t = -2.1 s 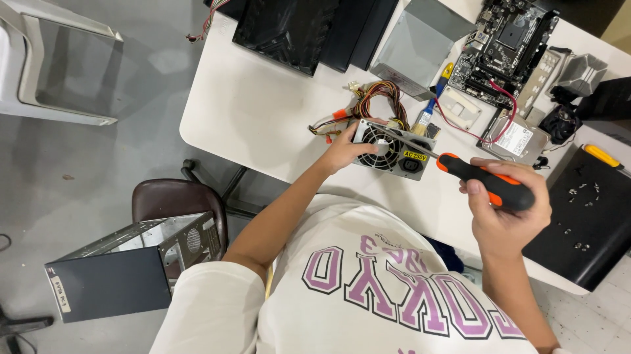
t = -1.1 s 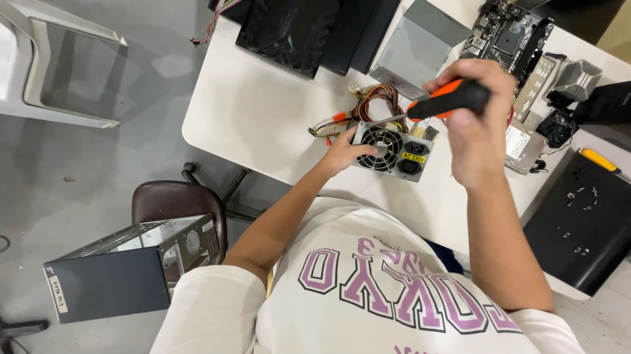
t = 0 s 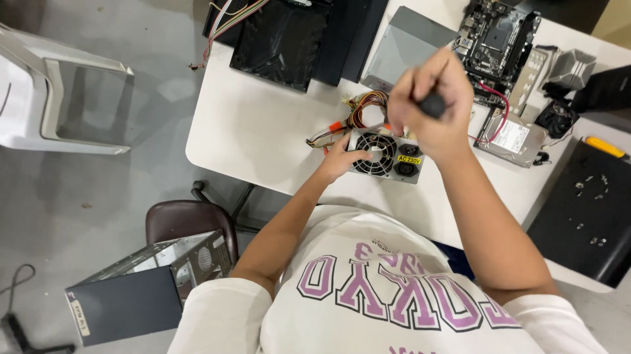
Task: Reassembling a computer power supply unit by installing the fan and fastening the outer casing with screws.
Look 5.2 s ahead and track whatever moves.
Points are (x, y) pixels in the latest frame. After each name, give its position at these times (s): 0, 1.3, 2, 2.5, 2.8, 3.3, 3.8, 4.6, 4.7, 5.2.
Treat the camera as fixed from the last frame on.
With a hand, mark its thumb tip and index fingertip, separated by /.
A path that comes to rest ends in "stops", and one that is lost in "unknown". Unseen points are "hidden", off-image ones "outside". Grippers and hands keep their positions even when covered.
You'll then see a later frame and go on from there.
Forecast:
orange and black screwdriver: (426, 106) (408, 142) (416, 218) (418, 193) (425, 197) (535, 178) (474, 118) (450, 102) (455, 98) (422, 117)
power supply unit with fan and wires: (385, 153) (381, 156) (375, 137) (384, 159) (380, 159) (385, 156) stops
left hand: (370, 156)/(370, 137) (370, 154)/(370, 137) (370, 160)/(372, 143) (375, 158)/(368, 135) (363, 158)/(355, 139) (387, 152)/(380, 126) (377, 155)/(370, 132) (373, 155)/(374, 139) (372, 156)/(374, 140) (373, 155)/(367, 132)
right hand: (391, 99)/(424, 92) (393, 137)/(399, 143) (347, 162)/(345, 170) (496, 181)/(482, 182) (412, 185)/(408, 189) (491, 190)/(499, 180) (429, 109)/(437, 127) (424, 83)/(431, 100) (432, 80)/(437, 97) (409, 132)/(415, 98)

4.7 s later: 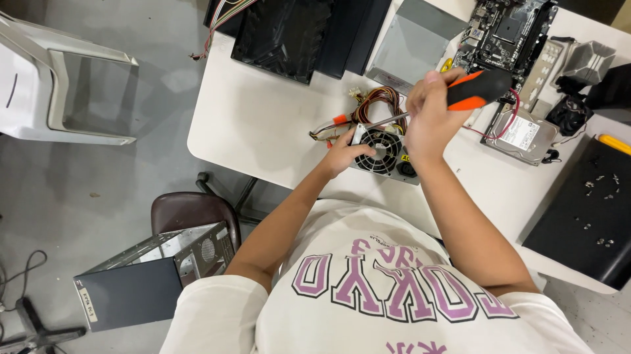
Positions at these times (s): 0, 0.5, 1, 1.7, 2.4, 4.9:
orange and black screwdriver: (454, 96) (411, 122) (409, 134) (619, 183) (513, 269) hidden
small silver screw: (462, 170) (462, 170) (462, 170) (462, 170) hidden (438, 169)
left hand: (373, 152)/(376, 135) (373, 150)/(369, 127) (375, 153)/(371, 134) (379, 148)/(376, 119) (473, 181)/(466, 174) (429, 172)/(430, 160)
right hand: (434, 75)/(439, 94) (405, 132)/(413, 97) (391, 123)/(388, 132) outside (505, 287)/(497, 276) unknown

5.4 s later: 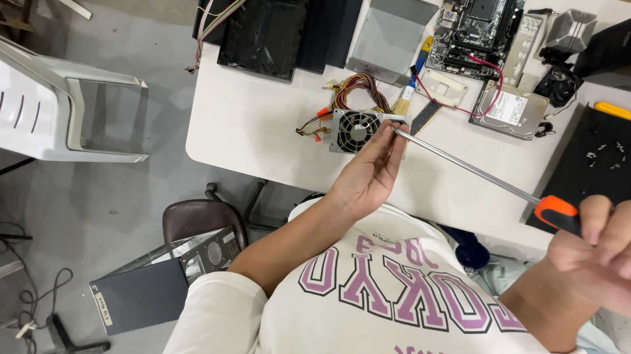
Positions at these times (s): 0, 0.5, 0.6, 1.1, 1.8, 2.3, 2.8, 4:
orange and black screwdriver: hidden (474, 208) (449, 204) (394, 200) (368, 201) (391, 208) (404, 208) (481, 192)
power supply unit with fan and wires: (362, 128) (362, 128) (362, 128) (362, 128) (362, 128) (362, 128) (362, 128) (375, 133)
small silver screw: (392, 128) (369, 129) (358, 124) (338, 107) (326, 114) (352, 116) (360, 120) (414, 118)
left hand: (386, 131)/(390, 122) (362, 129)/(363, 123) (352, 125)/(354, 118) (329, 107)/(336, 101) (321, 111)/(329, 112) (346, 115)/(362, 117) (356, 118)/(365, 119) (350, 130)/(338, 142)

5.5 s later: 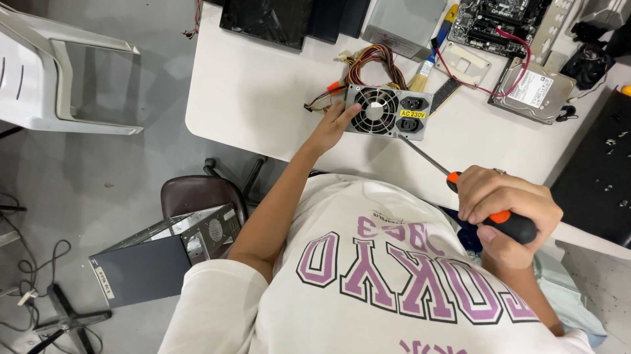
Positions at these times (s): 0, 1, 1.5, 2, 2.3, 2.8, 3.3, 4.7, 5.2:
orange and black screwdriver: (457, 181) (441, 154) (431, 141) (441, 144) (428, 146) (429, 146) (446, 123) (442, 152) (540, 164)
left hand: (358, 104)/(342, 118) (361, 103)/(343, 121) (358, 102)/(352, 107) (360, 99)/(341, 117) (360, 101)/(338, 119) (359, 99)/(333, 117) (362, 108)/(339, 120) (360, 105)/(351, 103) (333, 97)/(332, 103)
right hand: (477, 224)/(469, 222) (465, 185)/(463, 143) (439, 155)/(434, 127) (433, 153)/(454, 132) (447, 169)/(426, 146) (449, 167)/(428, 153) (460, 119)/(453, 137) (438, 156)/(425, 150) (577, 184)/(564, 169)

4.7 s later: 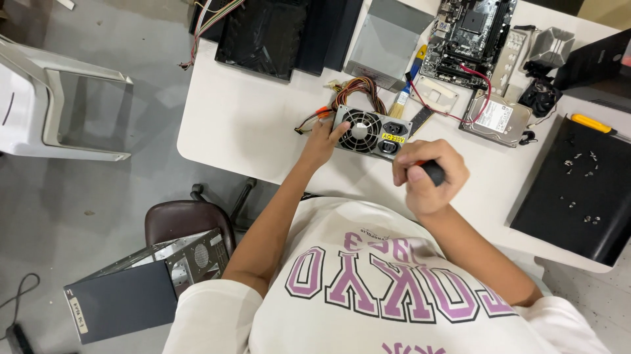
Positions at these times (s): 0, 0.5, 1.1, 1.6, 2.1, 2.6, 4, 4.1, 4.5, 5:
orange and black screwdriver: (419, 167) (511, 183) (493, 178) stops
power supply unit with fan and wires: (371, 133) (371, 134) (368, 138) (358, 149) (347, 142) (353, 137) (365, 150) (369, 149) (381, 150) (384, 144)
small black wired connector: (528, 137) (528, 137) (528, 137) (528, 137) (528, 137) (528, 137) hidden hidden (585, 153) (431, 126)
left hand: (346, 130)/(338, 128) (321, 121)/(320, 128) (334, 137)/(333, 143) (334, 166)/(322, 153) (325, 174)/(317, 170) (327, 139)/(309, 126) (332, 131)/(316, 128) (336, 131)/(319, 128) (349, 134)/(333, 125) (357, 137)/(348, 108)
right hand: (414, 167)/(404, 163) (543, 199)/(531, 186) (489, 217)/(466, 211) (409, 161)/(394, 174) (386, 152)/(397, 136) (366, 158)/(388, 147) (535, 154)/(552, 130) (533, 151)/(545, 129) (550, 150)/(572, 147) (408, 137)/(420, 122)

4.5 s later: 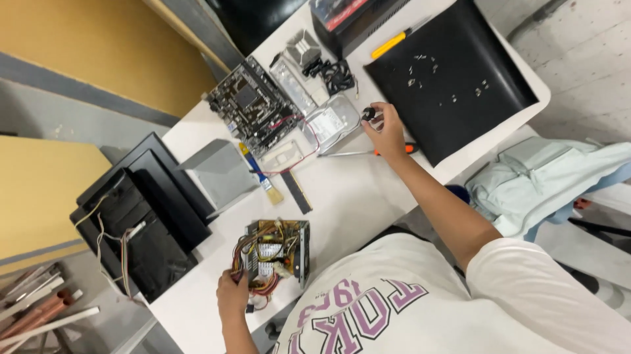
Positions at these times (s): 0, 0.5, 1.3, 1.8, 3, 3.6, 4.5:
power supply unit with fan and wires: (274, 254) (253, 273) (251, 286) (245, 302) (241, 305) (216, 329) (216, 329)
small black wired connector: (372, 116) (264, 230) (272, 246) (259, 247) (256, 251) (247, 290) (224, 324)
left hand: (244, 272)/(234, 271) (241, 280)/(212, 276) (256, 275)/(261, 281) (226, 293)/(230, 291) (229, 300)/(215, 292) (238, 297)/(240, 286) (217, 326)/(217, 312)
right hand: (363, 124)/(371, 107) (266, 243)/(263, 223) (269, 249)/(272, 249) (258, 258)/(257, 248) (260, 251)/(251, 247) (250, 283)/(242, 282) (240, 303)/(231, 294)

